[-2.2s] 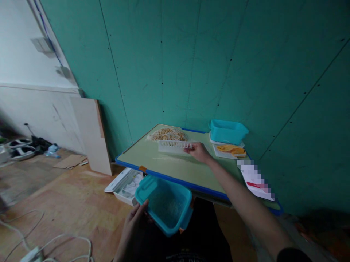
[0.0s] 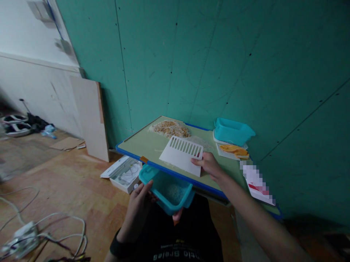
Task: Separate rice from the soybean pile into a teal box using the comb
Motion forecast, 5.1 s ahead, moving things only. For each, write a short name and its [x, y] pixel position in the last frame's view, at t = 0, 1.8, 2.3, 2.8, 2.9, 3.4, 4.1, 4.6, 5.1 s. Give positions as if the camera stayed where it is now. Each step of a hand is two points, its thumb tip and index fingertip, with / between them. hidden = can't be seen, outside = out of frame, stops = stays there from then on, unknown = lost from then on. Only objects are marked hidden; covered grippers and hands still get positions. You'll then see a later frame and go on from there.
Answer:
white slotted plastic comb: [182, 155] [179, 149] [169, 155] [170, 153] [170, 154] [181, 141] [166, 152] [167, 154] [211, 150]
teal plastic box with latches: [166, 188] [156, 183] [156, 183] [154, 183] [155, 183] [151, 181] [152, 182] [155, 184] [157, 190]
left hand: [153, 181]/[150, 190] [144, 177]/[141, 187] [143, 177]/[141, 187] [143, 177]/[141, 185] [142, 177]/[140, 186] [138, 176]/[136, 185] [140, 176]/[138, 186] [142, 178]/[141, 186] [143, 186]/[142, 194]
right hand: [190, 161]/[190, 159] [188, 154]/[189, 152] [177, 160]/[178, 158] [177, 158]/[179, 157] [179, 157]/[181, 156] [186, 145]/[188, 144] [174, 157]/[176, 155] [174, 159]/[177, 158] [216, 156]/[216, 158]

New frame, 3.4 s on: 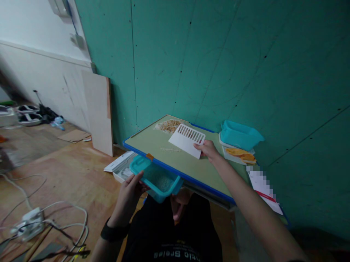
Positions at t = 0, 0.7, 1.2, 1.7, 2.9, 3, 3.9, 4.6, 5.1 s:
white slotted plastic comb: [187, 140] [172, 151] [174, 153] [217, 152] [225, 154] [220, 153] [198, 141] [186, 145] [190, 140]
teal plastic box with latches: [156, 178] [157, 179] [160, 182] [161, 188] [161, 191] stops
left hand: [144, 172]/[142, 181] [146, 172]/[143, 182] [148, 175]/[146, 183] [148, 183]/[146, 191] [149, 187]/[147, 193] [149, 187]/[147, 193] [149, 188]/[146, 194] [150, 187]/[147, 196] [150, 187]/[149, 192]
right hand: [192, 146]/[193, 144] [181, 156]/[181, 155] [181, 158]/[182, 158] [223, 159]/[222, 160] [231, 162]/[230, 162] [227, 160]/[226, 159] [205, 147]/[207, 150] [196, 150]/[195, 151] [198, 146]/[197, 146]

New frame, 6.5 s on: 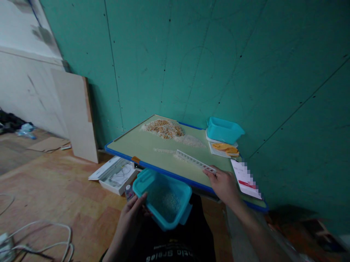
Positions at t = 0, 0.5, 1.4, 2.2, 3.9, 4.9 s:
white slotted plastic comb: [195, 162] [213, 154] [187, 154] [172, 157] [197, 152] [164, 154]
teal plastic box with latches: [162, 198] [160, 197] [161, 196] [160, 191] [157, 190] [152, 186]
left hand: [148, 194]/[148, 198] [144, 193]/[143, 202] [145, 192]/[146, 197] [145, 186]/[146, 189] [142, 185]/[142, 193] [138, 181]/[135, 190]
right hand: [207, 169]/[202, 171] [221, 163]/[222, 167] [195, 160]/[195, 160] [181, 163]/[182, 160] [203, 157]/[204, 156] [173, 159]/[175, 157]

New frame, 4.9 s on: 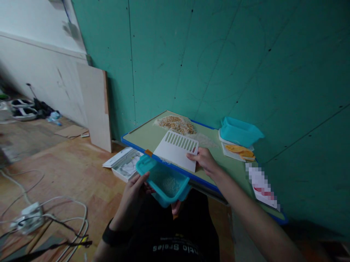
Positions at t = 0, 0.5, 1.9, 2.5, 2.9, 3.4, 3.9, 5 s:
white slotted plastic comb: [177, 150] [178, 150] [186, 149] [180, 151] [178, 151] [176, 150] [187, 142] [175, 145]
right hand: [185, 156]/[187, 154] [186, 156]/[187, 154] [194, 154]/[196, 154] [188, 156]/[190, 155] [186, 157]/[188, 156] [184, 155]/[187, 155] [194, 148]/[197, 148] [182, 151]/[185, 150]

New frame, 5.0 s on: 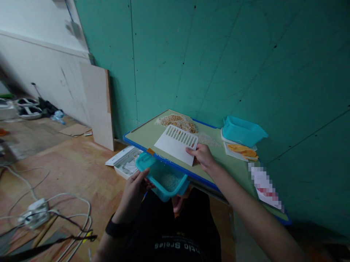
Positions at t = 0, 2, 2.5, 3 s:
white slotted plastic comb: [177, 144] [220, 134] [221, 134] [224, 135]
teal plastic box with latches: [162, 176] [164, 188] stops
left hand: [150, 169]/[149, 176] [152, 185]/[149, 183] [157, 186]/[154, 185] [155, 186]/[152, 186]
right hand: [184, 150]/[187, 149] [227, 144]/[225, 145] stops

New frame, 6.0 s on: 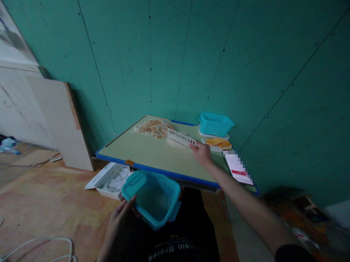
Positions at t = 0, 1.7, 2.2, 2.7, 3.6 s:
white slotted plastic comb: [182, 139] [184, 138] [209, 154] [185, 141] [164, 139]
right hand: [190, 145]/[190, 144] [193, 144]/[193, 144] [217, 160]/[218, 166] [192, 146]/[192, 148] [173, 143]/[175, 146]

